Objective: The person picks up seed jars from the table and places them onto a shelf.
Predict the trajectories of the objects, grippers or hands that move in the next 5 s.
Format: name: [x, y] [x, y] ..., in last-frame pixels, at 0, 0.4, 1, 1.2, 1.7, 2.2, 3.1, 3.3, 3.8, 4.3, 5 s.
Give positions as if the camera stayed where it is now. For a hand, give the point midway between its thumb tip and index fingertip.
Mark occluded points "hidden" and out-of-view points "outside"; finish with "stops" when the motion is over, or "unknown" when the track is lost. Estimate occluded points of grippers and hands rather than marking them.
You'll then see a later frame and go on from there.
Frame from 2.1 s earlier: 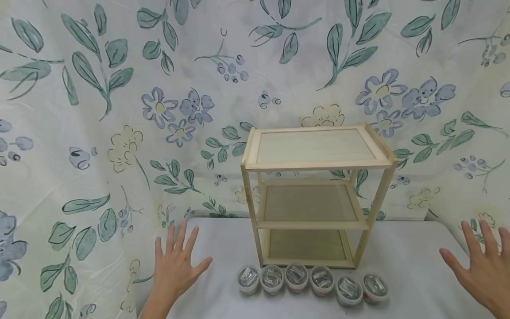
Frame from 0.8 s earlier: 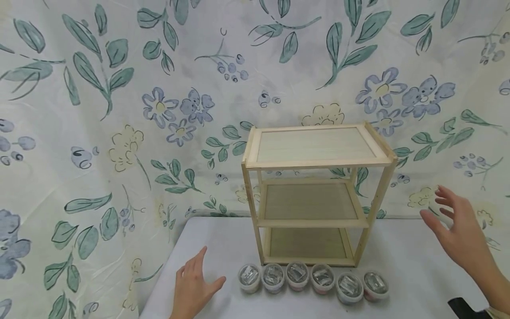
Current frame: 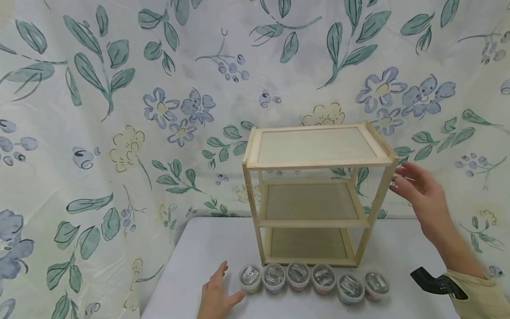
seed jar with yellow label: [250, 278] [250, 278] [250, 277] [250, 278] [250, 278] [241, 269] [217, 189] [219, 180] [220, 153] [238, 130] [311, 119]
left hand: [225, 274] [236, 273] [240, 275] [240, 275] [240, 275] [232, 264] [209, 187] [211, 177] [213, 151] [231, 128] [301, 118]
right hand: [382, 172] [365, 174] stops

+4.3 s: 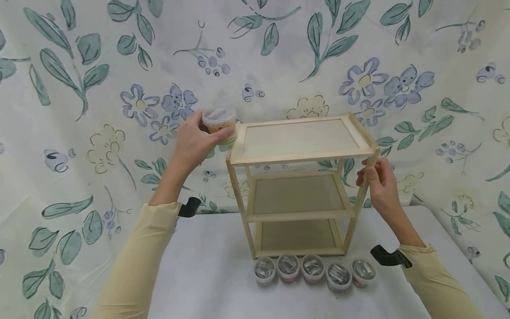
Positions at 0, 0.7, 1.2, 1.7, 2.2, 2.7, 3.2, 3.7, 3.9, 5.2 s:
seed jar with yellow label: [220, 126] [293, 113] [330, 119] [342, 125] stops
left hand: [213, 124] [283, 113] [318, 119] [331, 125] [333, 130] [332, 131] [314, 122] [293, 117] [282, 120] [244, 229]

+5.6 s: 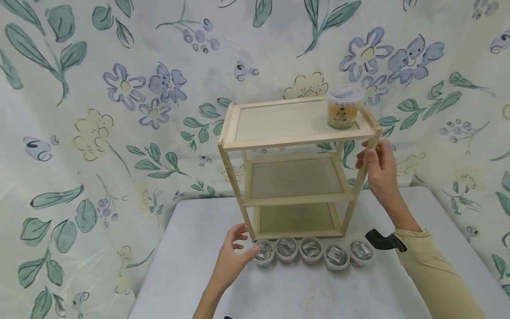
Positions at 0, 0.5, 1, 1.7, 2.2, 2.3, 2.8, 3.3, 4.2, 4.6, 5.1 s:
seed jar with purple label: [264, 253] [264, 253] [264, 253] [264, 254] [264, 253] [264, 253] [264, 253] [256, 251] [238, 222] [238, 216] [230, 196]
left hand: [240, 233] [245, 245] [249, 249] [253, 249] [254, 250] [254, 250] [253, 250] [247, 248] [231, 218] [230, 214] [224, 197]

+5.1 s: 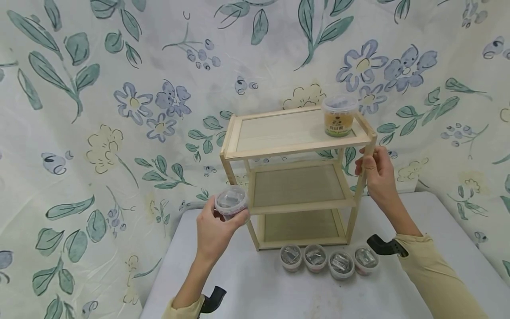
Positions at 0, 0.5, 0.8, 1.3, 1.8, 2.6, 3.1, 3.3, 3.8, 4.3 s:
seed jar with purple label: [232, 203] [233, 186] [233, 175] [227, 140] [233, 124] [246, 126] stops
left hand: [227, 204] [227, 186] [226, 175] [220, 139] [224, 120] [237, 121] [237, 122] [236, 122] stops

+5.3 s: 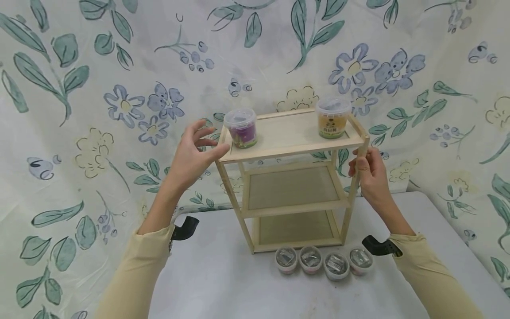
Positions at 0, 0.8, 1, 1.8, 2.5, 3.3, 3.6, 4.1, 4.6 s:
left hand: [205, 133] [208, 183] [213, 198] [227, 235] [252, 249] [273, 255] [277, 254] stops

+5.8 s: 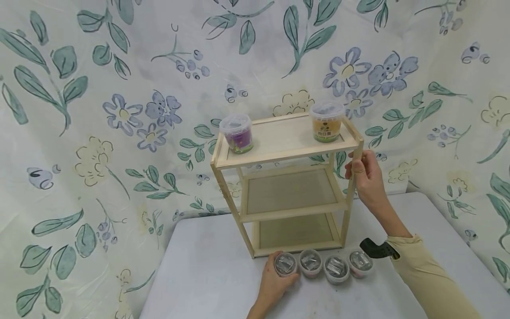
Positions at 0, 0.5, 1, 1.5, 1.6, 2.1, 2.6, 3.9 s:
seed jar with pinkish label: [285, 265] [285, 265] [285, 265] [283, 262] [283, 259] [285, 247] [292, 229] [318, 181]
left hand: [277, 261] [277, 261] [277, 261] [275, 256] [275, 253] [278, 242] [285, 222] [308, 173]

